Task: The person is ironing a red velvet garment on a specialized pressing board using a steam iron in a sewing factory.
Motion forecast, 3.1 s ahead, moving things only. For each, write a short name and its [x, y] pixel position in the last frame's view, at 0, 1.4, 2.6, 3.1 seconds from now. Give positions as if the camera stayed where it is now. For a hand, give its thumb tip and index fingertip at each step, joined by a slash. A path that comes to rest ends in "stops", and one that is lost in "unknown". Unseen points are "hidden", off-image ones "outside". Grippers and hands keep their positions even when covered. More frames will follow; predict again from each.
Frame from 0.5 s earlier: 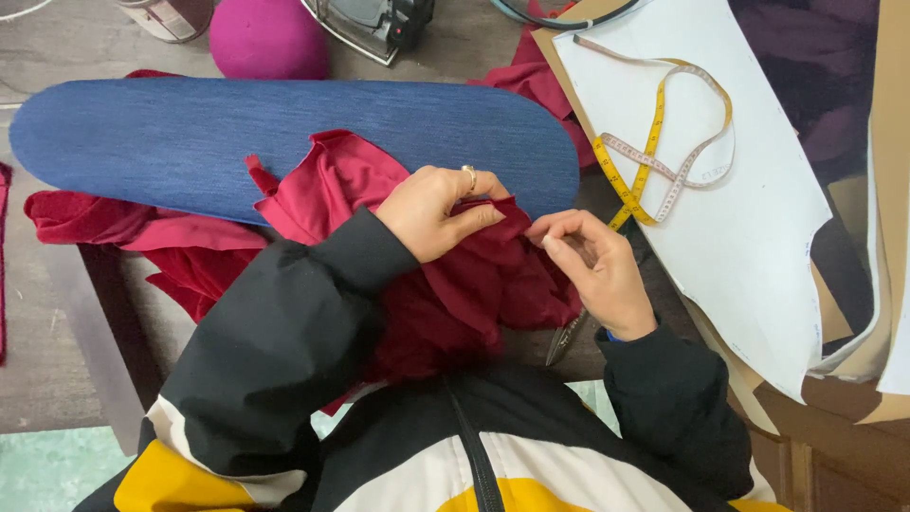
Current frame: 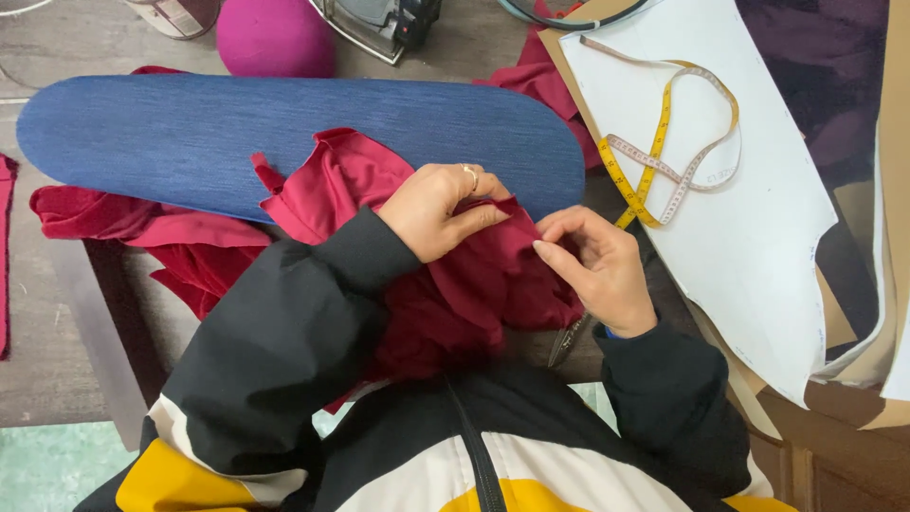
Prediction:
red velvet garment: [438, 282] [429, 274] [404, 237] [408, 241]
left hand: [506, 213]/[508, 204] [465, 224]/[458, 215] [494, 216]/[492, 194] [508, 242]/[525, 200]
right hand: [536, 248]/[542, 240] [540, 228]/[536, 214] [561, 197]/[571, 192] [559, 185]/[568, 179]

